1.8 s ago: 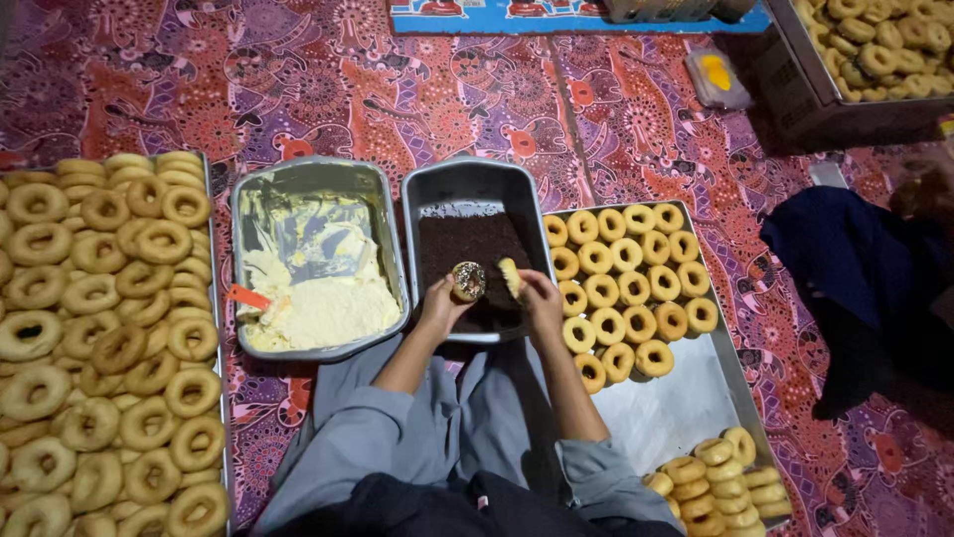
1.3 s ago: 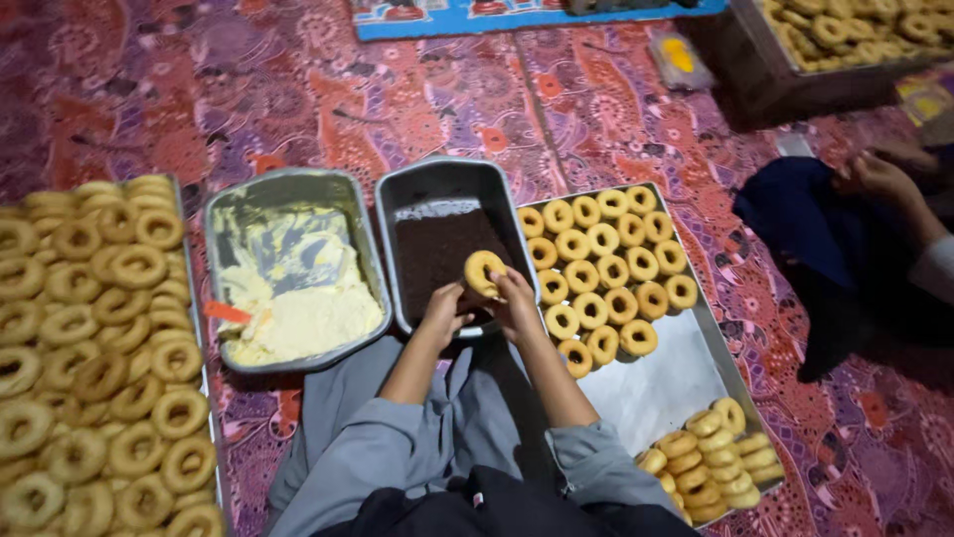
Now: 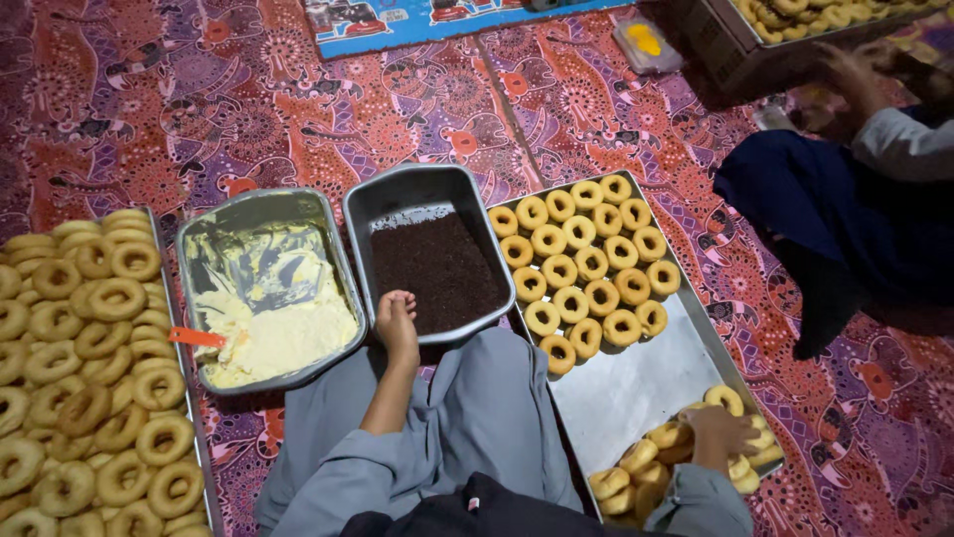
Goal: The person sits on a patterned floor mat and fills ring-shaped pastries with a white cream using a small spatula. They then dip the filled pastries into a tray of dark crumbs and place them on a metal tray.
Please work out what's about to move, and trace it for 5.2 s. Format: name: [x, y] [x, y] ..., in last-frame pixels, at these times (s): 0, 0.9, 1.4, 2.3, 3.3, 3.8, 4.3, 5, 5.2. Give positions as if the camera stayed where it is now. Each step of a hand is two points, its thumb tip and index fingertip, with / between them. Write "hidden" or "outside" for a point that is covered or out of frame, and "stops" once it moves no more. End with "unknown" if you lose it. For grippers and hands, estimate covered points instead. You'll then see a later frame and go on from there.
golden ring pastry: hidden [361, 377] [276, 399] [274, 386] [300, 391] [323, 372] [263, 401] [289, 360] [350, 322]
golden ring pastry: hidden [361, 363] [275, 326] [278, 349] [275, 383] [304, 349] [237, 383] [303, 330] [390, 278]
left hand: [398, 295]/[408, 295] [339, 354]/[345, 350] [242, 404]/[261, 387] [250, 388]/[260, 366] [263, 385]/[286, 360] [303, 363]/[317, 344] [242, 388]/[250, 365] [259, 373]/[278, 346] [327, 335]/[336, 323]
right hand: [700, 400]/[737, 416] [375, 370]/[375, 342] [286, 341]/[283, 324] [286, 361]/[280, 349] [308, 397]/[283, 381] [310, 378]/[303, 355] [265, 407]/[242, 391] [313, 347]/[307, 329] [401, 288]/[398, 274]

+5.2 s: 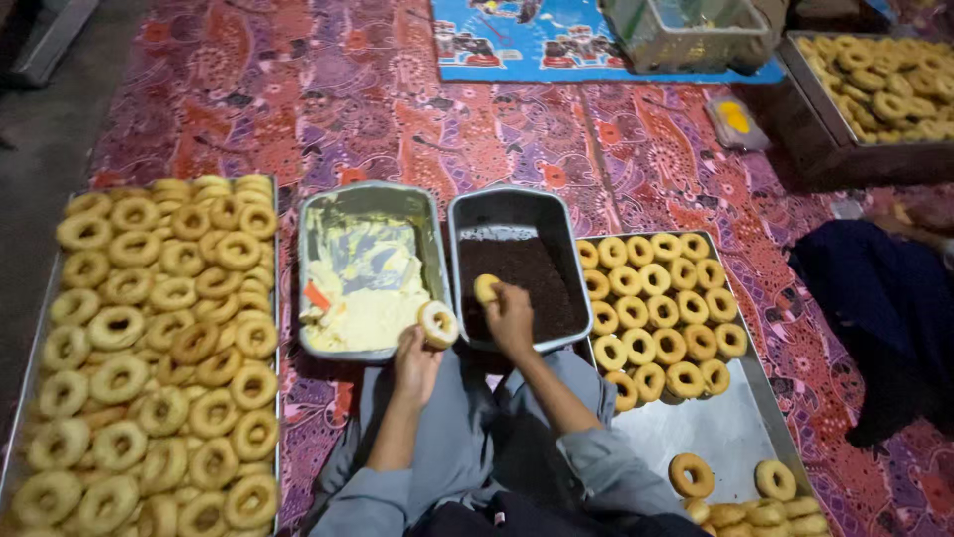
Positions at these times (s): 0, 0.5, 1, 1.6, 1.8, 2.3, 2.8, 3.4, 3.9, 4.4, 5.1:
golden ring pastry: [437, 324] [506, 277] [502, 290] [579, 313] [688, 363] hidden hidden hidden hidden hidden hidden
golden ring pastry: [487, 289] [553, 296] [536, 266] [584, 301] [695, 353] [747, 388] [745, 372] stops
browned ring pastry: [690, 476] [690, 476] [690, 476] [690, 476] [690, 476] [690, 476] [690, 476] [690, 476] [661, 440] [446, 395] [360, 381]
pale ring pastry: [775, 480] [775, 480] [775, 480] [775, 480] [775, 480] [775, 480] [775, 480] [755, 474] [634, 436] [466, 383] [368, 322]
left hand: [415, 330]/[423, 322] [508, 283]/[504, 270] [489, 292]/[499, 282] [519, 300]/[521, 290] [494, 286]/[501, 287] [472, 298]/[473, 291] [458, 312]/[461, 305] [421, 342]/[426, 333] [442, 367]/[451, 362] [429, 368]/[447, 364] [331, 381]/[350, 365]
right hand: [494, 302]/[495, 287] [561, 301]/[557, 291] [541, 288]/[543, 272] [596, 308]/[592, 307] [702, 357]/[700, 356] [755, 387]/[756, 384] [759, 378]/[768, 400] [693, 450]/[709, 461] [660, 427]/[672, 428] [467, 383]/[470, 361] [385, 342]/[377, 324]

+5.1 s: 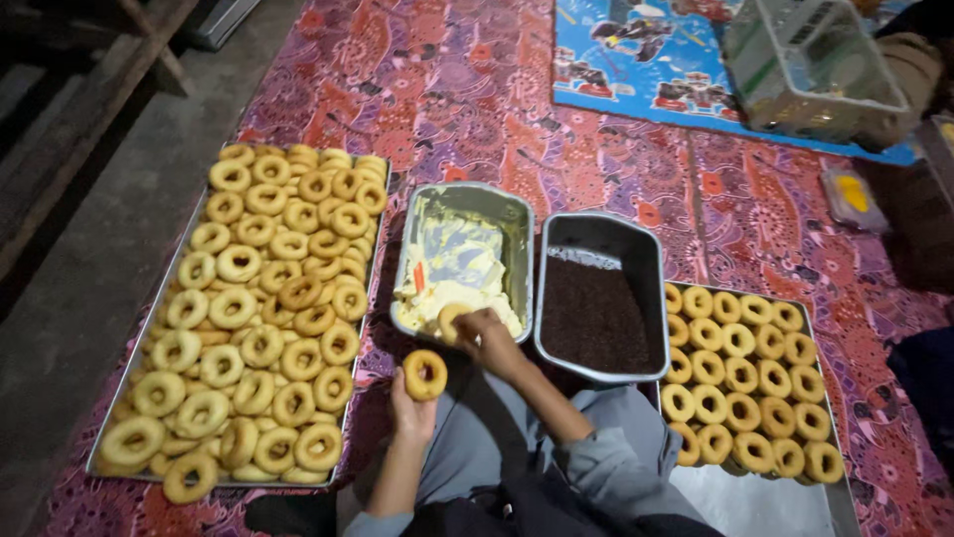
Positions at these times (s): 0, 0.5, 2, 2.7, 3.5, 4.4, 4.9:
browned ring pastry: [425, 374] [404, 358] [430, 358] [541, 339] [577, 316] hidden hidden
pale ring pastry: [455, 321] [437, 308] [466, 330] [609, 305] [628, 308] [722, 510] [678, 488]
left hand: [397, 368]/[416, 357] [376, 357]/[398, 346] [403, 350]/[423, 339] [523, 334]/[531, 325] [555, 321]/[565, 314] [583, 351]/[577, 337] [548, 355]/[551, 346]
right hand: [461, 343]/[457, 324] [448, 325]/[440, 310] [472, 339]/[465, 324] [598, 322]/[598, 309] [620, 325]/[623, 313] [718, 494]/[735, 509] [675, 477]/[686, 486]

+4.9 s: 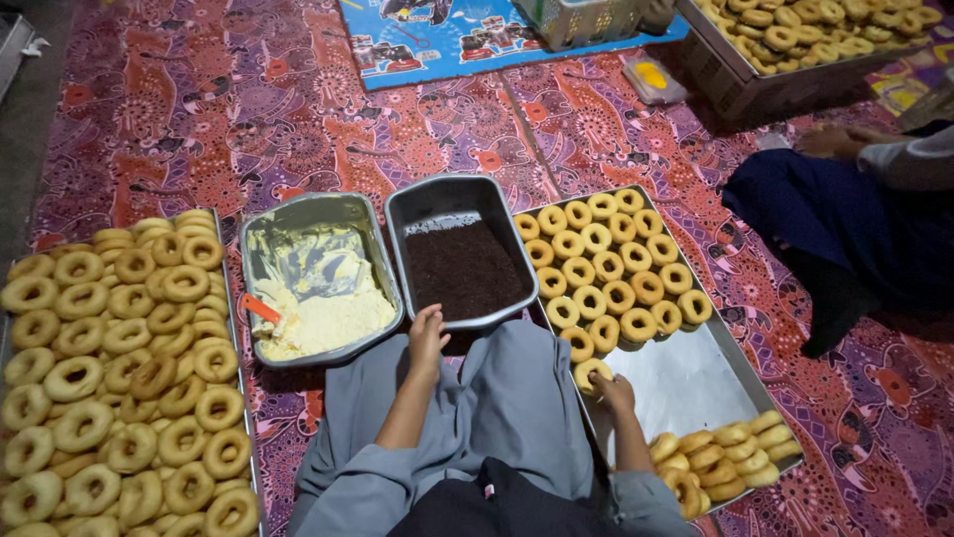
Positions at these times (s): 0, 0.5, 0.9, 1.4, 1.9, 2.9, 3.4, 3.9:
golden ring pastry: hidden hidden hidden [400, 349] [312, 374] [326, 393] [328, 425] [309, 424]
golden ring pastry: hidden hidden hidden [413, 309] [323, 366] [306, 365] [312, 399] [307, 401]
left hand: [437, 314]/[440, 306] [416, 323]/[422, 313] [416, 326]/[421, 319] [371, 337]/[374, 317] [285, 376]/[284, 349] [286, 379]/[302, 366] [293, 412]/[313, 390] [276, 413]/[302, 399]
right hand: [589, 368]/[605, 372] [623, 464]/[632, 459] [625, 436]/[632, 419] [433, 310]/[423, 296] [331, 386]/[325, 357] [299, 399]/[294, 345] [310, 381]/[317, 360] [321, 403]/[309, 391]

